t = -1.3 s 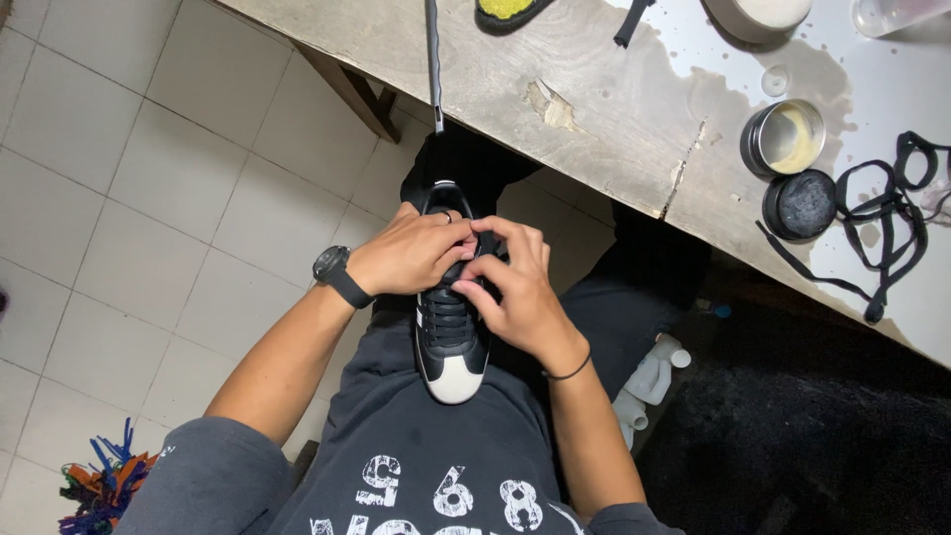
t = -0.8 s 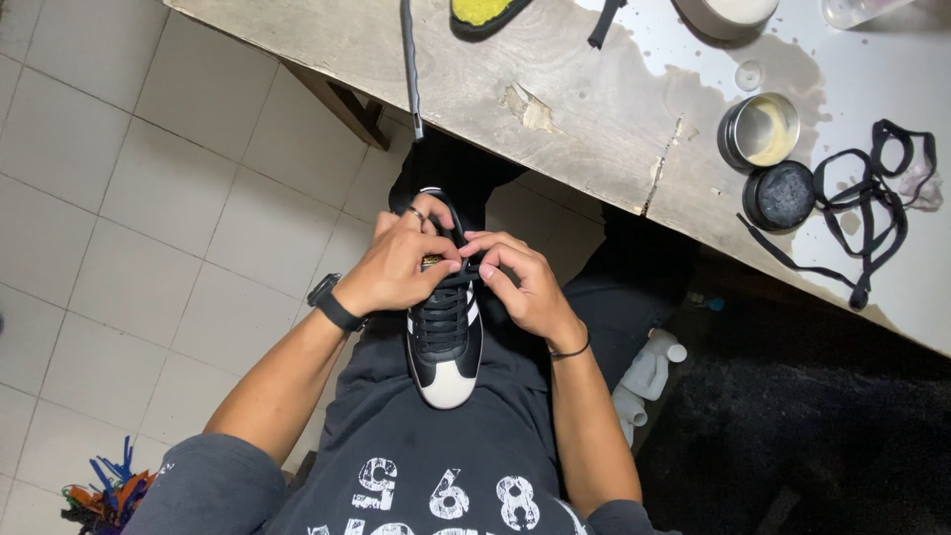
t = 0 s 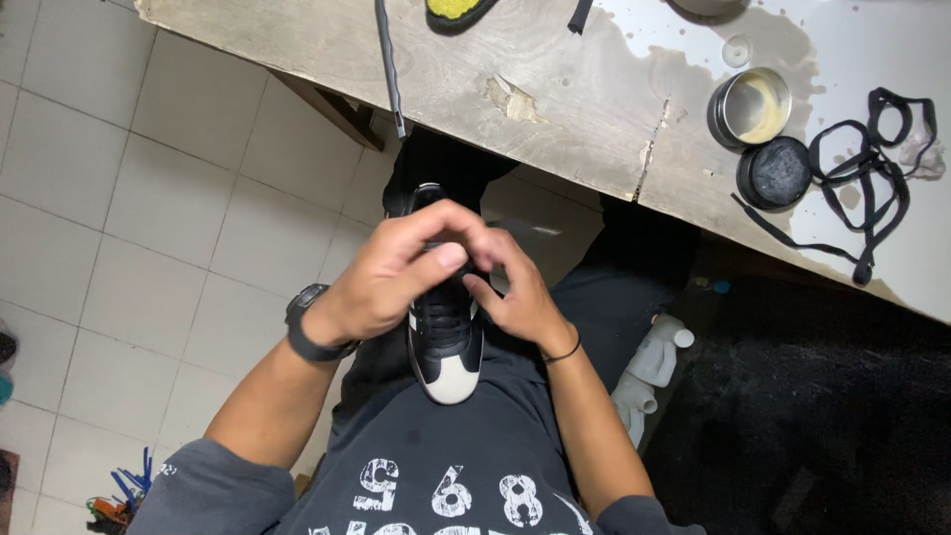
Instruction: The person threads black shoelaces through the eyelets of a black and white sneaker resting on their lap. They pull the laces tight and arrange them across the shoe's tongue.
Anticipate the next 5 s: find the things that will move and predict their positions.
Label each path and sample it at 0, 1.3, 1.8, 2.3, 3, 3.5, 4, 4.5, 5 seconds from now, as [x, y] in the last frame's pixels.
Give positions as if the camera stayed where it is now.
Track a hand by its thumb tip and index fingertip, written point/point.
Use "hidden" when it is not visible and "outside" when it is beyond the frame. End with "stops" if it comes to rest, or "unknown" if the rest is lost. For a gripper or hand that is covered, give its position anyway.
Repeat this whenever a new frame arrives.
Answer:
black and white sneaker: [443, 300] [455, 296] [478, 287] [474, 281] [473, 277] [472, 289] [455, 296] [440, 291] [438, 291]
black shoelace: [444, 305] [478, 298] [509, 282] [503, 276] [497, 270] [487, 286] [469, 288] [450, 281] [449, 277]
left hand: [465, 250]/[487, 244] [417, 300]/[442, 238] [490, 299]/[491, 262] [491, 297]/[483, 261] [485, 298]/[483, 263] [470, 289]/[471, 278] [447, 294]/[441, 271] [393, 296]/[393, 288] [403, 267]/[410, 271]
right hand: [465, 280]/[472, 238] [596, 293]/[592, 314] [666, 291]/[646, 311] [503, 280]/[508, 287] [493, 279]/[500, 286] [486, 269]/[484, 259] [537, 233]/[536, 229] [531, 249]/[526, 246] [532, 246]/[528, 244]

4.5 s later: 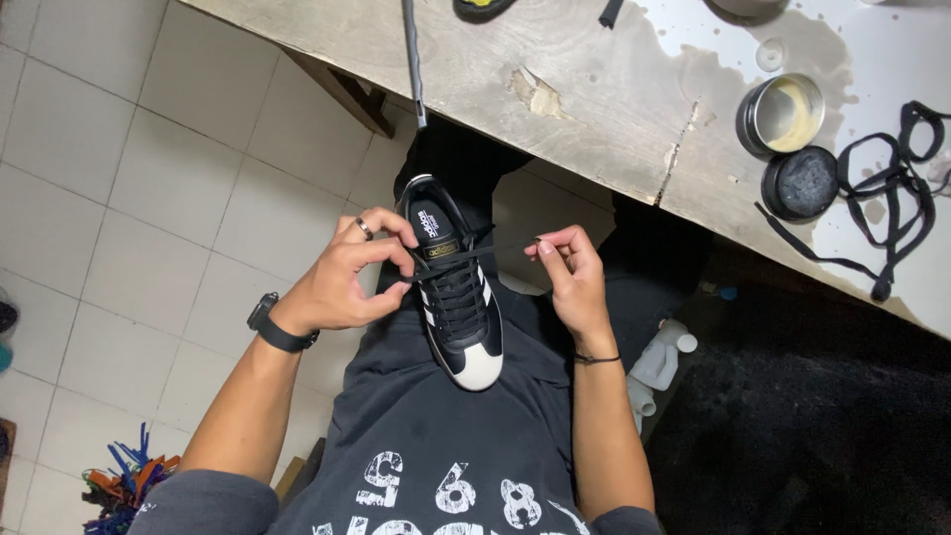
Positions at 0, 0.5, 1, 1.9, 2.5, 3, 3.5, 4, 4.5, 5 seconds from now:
black and white sneaker: [452, 284] [450, 284] [450, 284] [442, 299] [436, 338] [434, 401] [449, 336] [438, 336] stops
black shoelace: [462, 273] [461, 270] [458, 279] [442, 301] [449, 337] [441, 403] [478, 308] [443, 331] [438, 335] [450, 326]
left hand: [404, 287]/[405, 279] [416, 258]/[423, 263] [418, 233]/[430, 203] [455, 240]/[494, 218] [436, 271]/[470, 255] [448, 429]/[454, 413] [463, 332]/[458, 323] [434, 304]/[463, 299] [452, 298]/[440, 300] [448, 297]/[439, 302]
right hand: [545, 245]/[540, 242] [547, 242]/[542, 240] [537, 244]/[533, 243] [474, 274]/[504, 204] [497, 341]/[521, 348] [461, 367]/[493, 384] [496, 274]/[491, 300] [452, 315]/[461, 330] [451, 319]/[455, 333] [455, 317]/[461, 288]

